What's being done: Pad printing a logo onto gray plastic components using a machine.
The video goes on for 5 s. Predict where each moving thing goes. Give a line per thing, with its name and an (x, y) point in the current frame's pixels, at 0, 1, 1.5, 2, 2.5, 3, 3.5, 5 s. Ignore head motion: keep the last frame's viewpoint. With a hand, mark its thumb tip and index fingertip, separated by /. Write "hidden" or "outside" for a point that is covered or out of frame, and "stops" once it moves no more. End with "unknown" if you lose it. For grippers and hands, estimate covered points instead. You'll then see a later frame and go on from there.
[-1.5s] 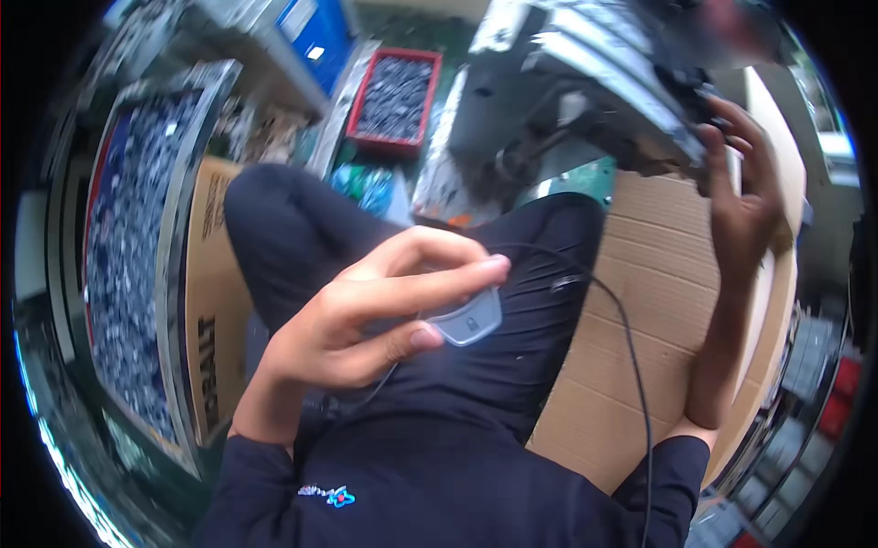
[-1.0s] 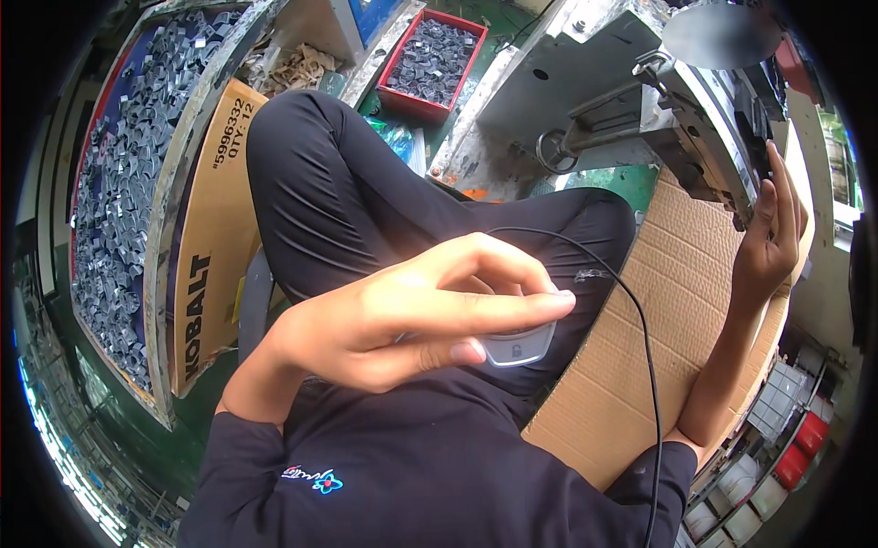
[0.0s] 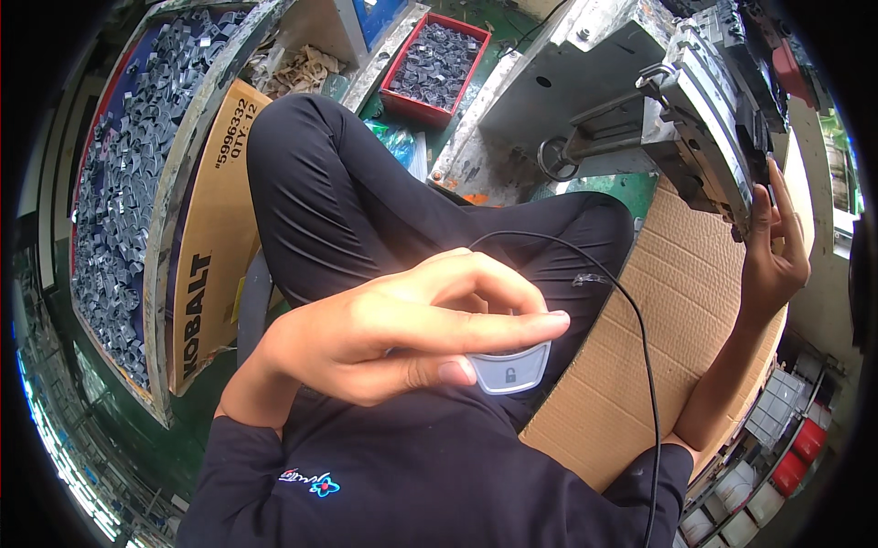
gray plastic button with lock logo: (509, 370) (483, 366) (459, 227) (452, 189) hidden hidden hidden hidden
gray plastic button with lock logo: hidden hidden hidden hidden (753, 291) (762, 293) (795, 221) (770, 149)
left hand: (478, 419)/(544, 331) (451, 402)/(520, 325) (451, 195)/(452, 182) (440, 201)/(440, 178) (433, 186)/(432, 169) (599, 83)/(610, 64) (677, 30)/(672, 19) (752, 152)/(758, 113)
right hand: (755, 190)/(766, 166) (758, 190)/(769, 165) (753, 189)/(768, 164) (788, 264)/(789, 259) (749, 289)/(757, 286) (771, 293)/(767, 296) (786, 228)/(805, 216) (752, 213)/(769, 175)

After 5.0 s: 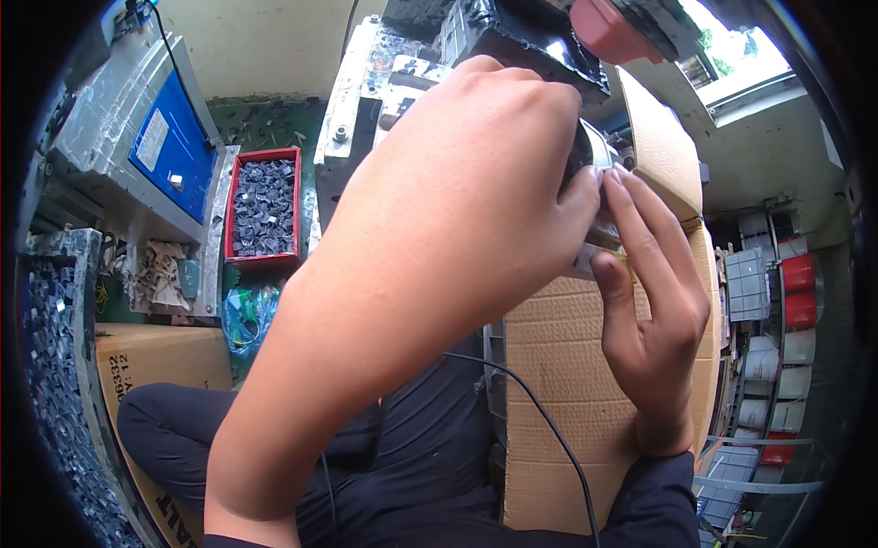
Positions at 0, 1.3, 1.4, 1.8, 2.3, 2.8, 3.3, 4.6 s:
gray plastic button with lock logo: (595, 148) (607, 163) (608, 164) (609, 158) (618, 161) (428, 547) outside outside
left hand: (569, 177)/(558, 111) (560, 183)/(544, 149) (562, 182)/(548, 150) (565, 178)/(547, 156) (600, 205)/(578, 143) outside/(432, 531) outside/(436, 542) outside/(445, 542)
right hand: (604, 248)/(609, 180) (624, 238)/(611, 180) (625, 235)/(611, 179) (627, 228)/(614, 179) (646, 237)/(654, 187) (444, 517)/(450, 521) (447, 540)/(445, 537) outside/(458, 541)

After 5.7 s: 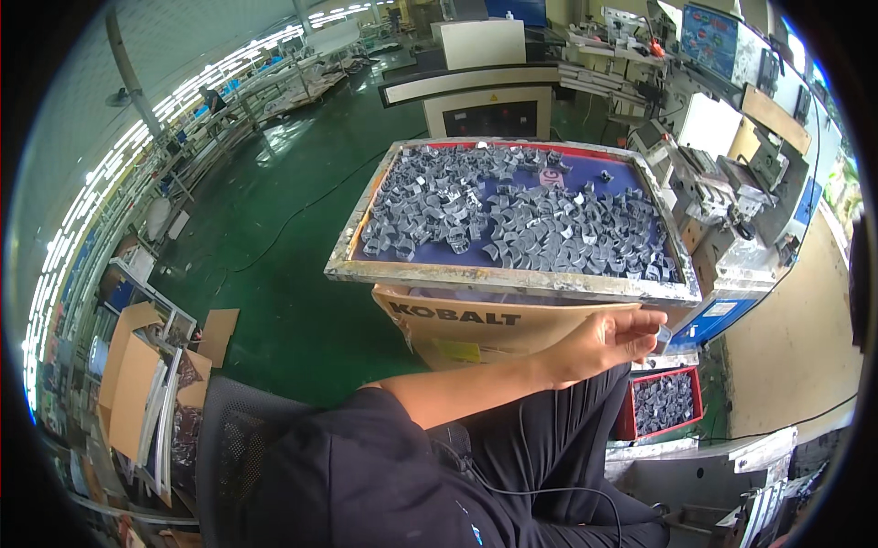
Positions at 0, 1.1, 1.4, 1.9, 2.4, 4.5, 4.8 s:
gray plastic button with lock logo: (663, 337) (671, 346) (634, 264) (464, 205) (474, 224) hidden hidden
left hand: (650, 343)/(664, 319) (659, 366)/(677, 324) (625, 275)/(631, 252) (476, 216)/(466, 202) (480, 238)/(488, 220) unknown

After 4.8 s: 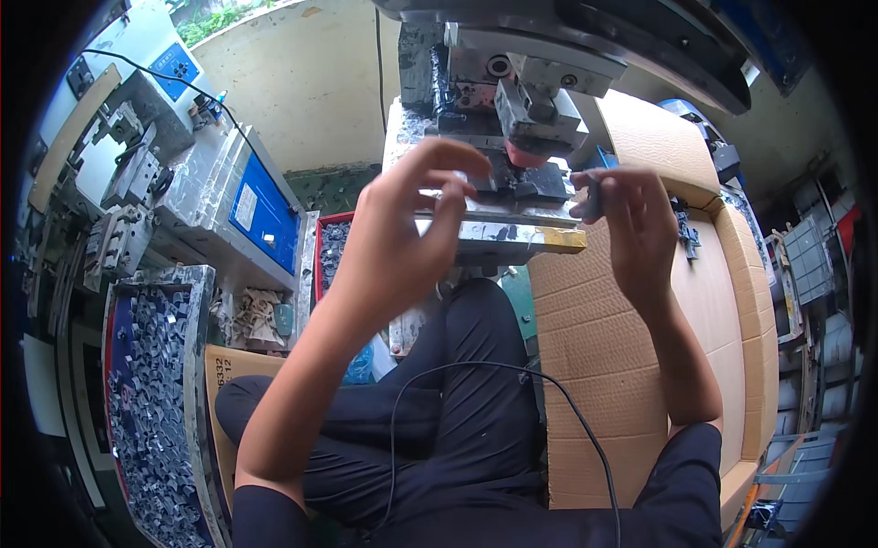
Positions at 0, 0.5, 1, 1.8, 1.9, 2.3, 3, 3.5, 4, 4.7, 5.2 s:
gray plastic button with lock logo: (591, 200) (548, 158) (521, 153) (519, 161) (514, 162) (516, 163) (517, 163) (518, 164) (519, 165) (517, 166) (455, 255)
left hand: (461, 195)/(487, 178) (480, 171)/(481, 149) (486, 175)/(483, 149) (509, 180)/(497, 146) (506, 179)/(494, 145) (501, 184)/(490, 147) (499, 184)/(490, 147) (500, 184)/(491, 147) (502, 184)/(491, 148) (494, 183)/(481, 138) (507, 186)/(487, 144)
right hand: (597, 186)/(596, 171) (549, 142)/(539, 148) (521, 146)/(525, 147) (534, 162)/(539, 159) (542, 177)/(540, 164) (540, 221)/(532, 187) (540, 220)/(531, 185) (539, 220)/(530, 185) (541, 220)/(529, 184) (538, 221)/(528, 184) (537, 302)/(523, 287)

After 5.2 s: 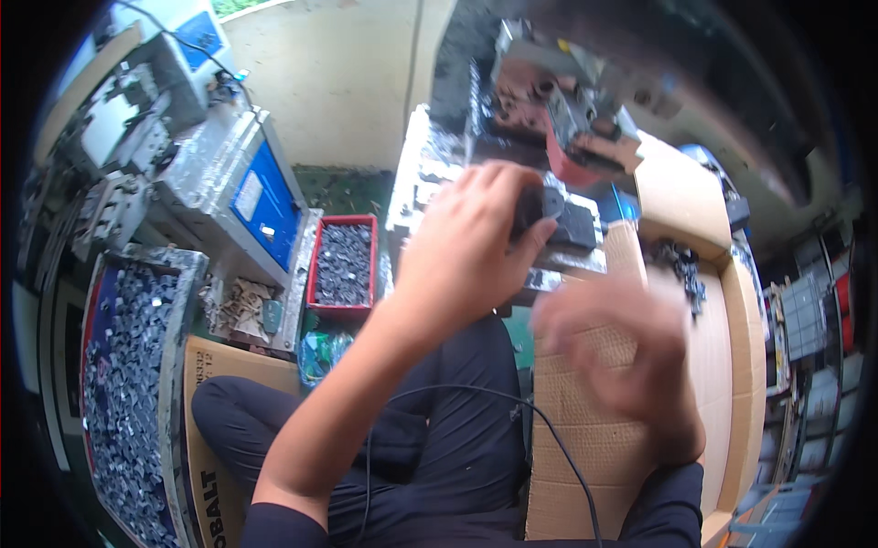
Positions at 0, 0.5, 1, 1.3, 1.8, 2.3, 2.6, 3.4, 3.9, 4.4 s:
gray plastic button with lock logo: (486, 298) (380, 418) (279, 489) (278, 489) (317, 499) (400, 494) (416, 494) (419, 498) (412, 463) (538, 251)
left hand: (543, 226)/(528, 178) (379, 452)/(359, 376) (272, 517)/(265, 446) (266, 518)/(269, 444) (303, 523)/(307, 459) (378, 515)/(400, 472) (387, 518)/(415, 473) (383, 514)/(420, 475) (392, 492)/(413, 442) (515, 282)/(522, 239)
right hand: (562, 359)/(551, 342) outside outside outside outside (438, 491)/(439, 480) (439, 486)/(441, 474) (442, 490)/(442, 477) (438, 457)/(426, 437) (538, 280)/(545, 237)

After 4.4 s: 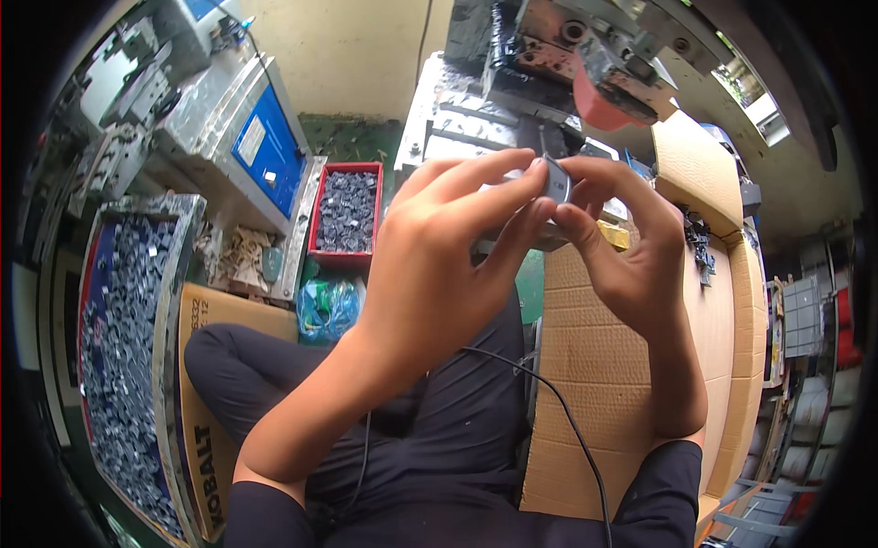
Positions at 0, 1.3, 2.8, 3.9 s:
gray plastic button with lock logo: (556, 182) (571, 145) (573, 145) (573, 155)
left hand: (531, 212)/(540, 166) (559, 166)/(548, 125) (551, 163)/(549, 120) (554, 165)/(540, 111)
right hand: (554, 213)/(563, 169) (587, 168)/(584, 137) unknown

